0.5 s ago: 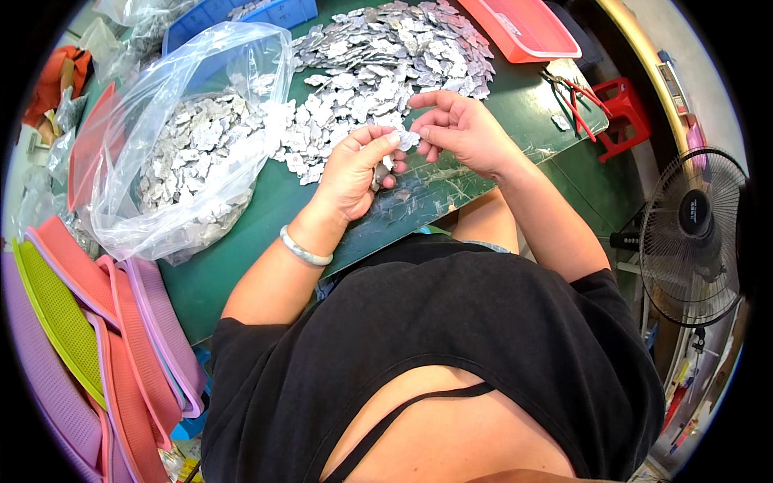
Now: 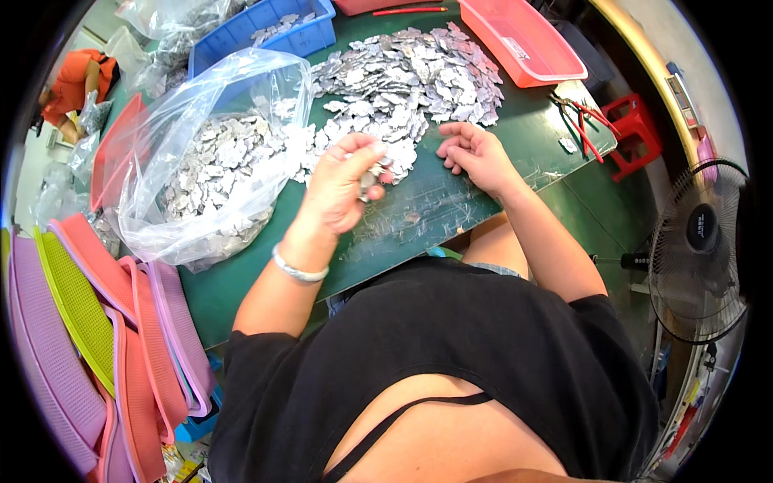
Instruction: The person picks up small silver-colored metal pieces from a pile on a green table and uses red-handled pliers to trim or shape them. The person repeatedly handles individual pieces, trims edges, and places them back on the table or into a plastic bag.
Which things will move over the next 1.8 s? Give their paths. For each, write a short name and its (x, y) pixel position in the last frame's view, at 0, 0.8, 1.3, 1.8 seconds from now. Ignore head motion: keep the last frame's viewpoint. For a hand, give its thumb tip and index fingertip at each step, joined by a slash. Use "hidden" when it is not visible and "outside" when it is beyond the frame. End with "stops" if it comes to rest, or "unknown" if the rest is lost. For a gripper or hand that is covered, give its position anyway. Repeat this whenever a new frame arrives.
left hand: (375, 145)/(373, 144) (417, 90)/(411, 67) (422, 83)/(410, 58) (425, 96)/(414, 70)

